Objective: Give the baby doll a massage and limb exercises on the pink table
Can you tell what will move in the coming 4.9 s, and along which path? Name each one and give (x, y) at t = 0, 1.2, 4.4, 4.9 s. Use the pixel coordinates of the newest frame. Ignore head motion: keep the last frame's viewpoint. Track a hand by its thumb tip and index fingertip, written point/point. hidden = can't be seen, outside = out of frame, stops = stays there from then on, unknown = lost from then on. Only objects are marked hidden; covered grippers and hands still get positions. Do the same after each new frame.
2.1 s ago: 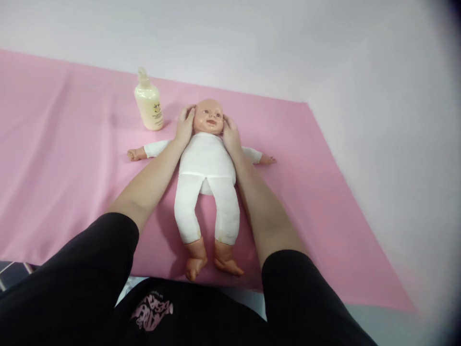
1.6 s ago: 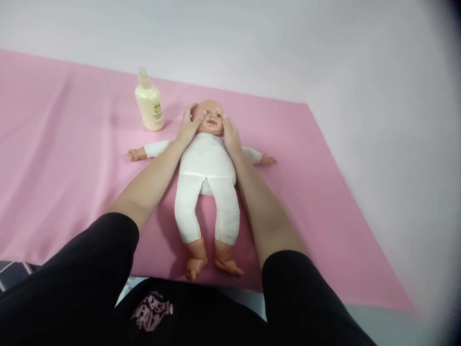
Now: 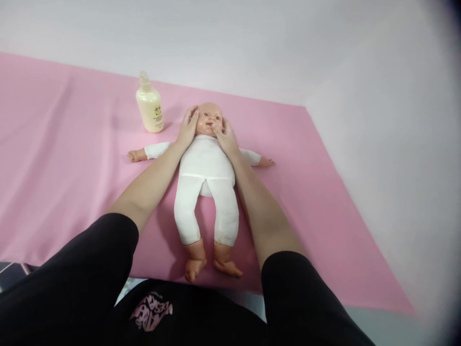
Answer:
left hand: (198, 111)/(199, 107) (207, 121)/(200, 106) (203, 131)/(200, 103) unknown

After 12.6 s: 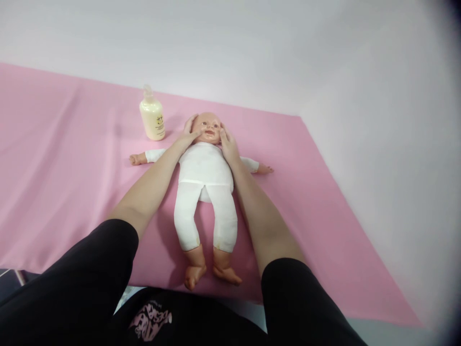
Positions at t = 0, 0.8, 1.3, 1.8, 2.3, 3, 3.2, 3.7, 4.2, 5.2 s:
right hand: (219, 127)/(218, 119) (213, 130)/(215, 118) (210, 149)/(217, 133) (189, 177)/(185, 167) (203, 177)/(208, 160) (205, 156)/(201, 147) (214, 153)/(217, 146) (212, 159)/(216, 148) (181, 230)/(166, 218) (222, 156)/(219, 147)

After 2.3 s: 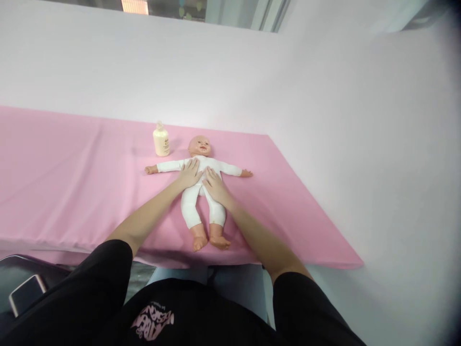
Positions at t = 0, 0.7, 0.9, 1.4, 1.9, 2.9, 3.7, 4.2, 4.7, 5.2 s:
left hand: (200, 172)/(198, 161) (203, 176)/(209, 174) (196, 170)/(200, 164) (188, 167)/(187, 160) (189, 168)/(188, 161) (214, 187)/(217, 175) (204, 173)/(205, 163) (198, 168)/(198, 159) (192, 164)/(191, 160) (178, 163)/(177, 161)
right hand: (202, 179)/(204, 168) (202, 165)/(198, 160) (208, 163)/(210, 159) (207, 167)/(209, 160) (188, 215)/(177, 208) (214, 165)/(212, 159) (210, 171)/(211, 161) (203, 172)/(201, 162) (217, 165)/(217, 161) (230, 167)/(228, 166)

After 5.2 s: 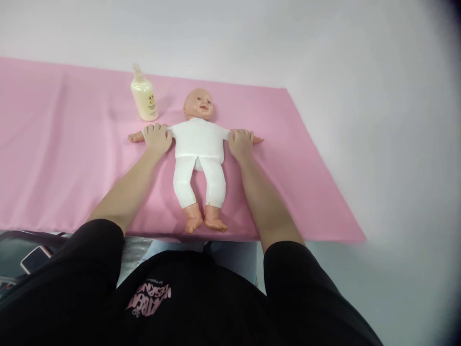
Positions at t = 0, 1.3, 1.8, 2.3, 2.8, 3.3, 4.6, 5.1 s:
left hand: (168, 131)/(167, 128) (140, 119)/(125, 113) unknown
right hand: (232, 133)/(230, 132) (246, 131)/(262, 122) (235, 123)/(245, 117) (232, 128)/(242, 111) (222, 138)/(223, 124) (242, 124)/(252, 112) (229, 133)/(235, 115) (222, 136)/(216, 124)

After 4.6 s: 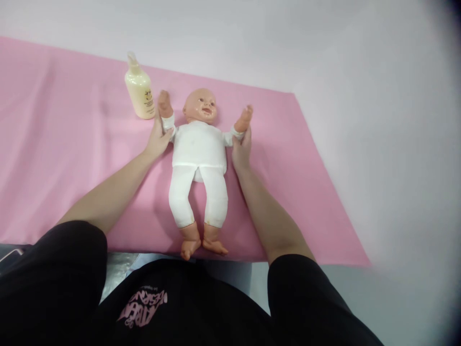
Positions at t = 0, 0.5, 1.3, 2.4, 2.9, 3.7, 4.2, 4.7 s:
left hand: (177, 127)/(172, 109) (181, 136)/(186, 122) (175, 128)/(174, 112) (158, 116)/(151, 105) (154, 114)/(147, 104) (185, 139)/(186, 122) (158, 118)/(155, 105) (154, 114)/(154, 107)
right hand: (232, 137)/(240, 118) (224, 140)/(218, 127) (231, 137)/(235, 122) (241, 131)/(251, 115) (244, 131)/(261, 114) (223, 142)/(216, 128) (238, 133)/(248, 117) (245, 132)/(248, 117)

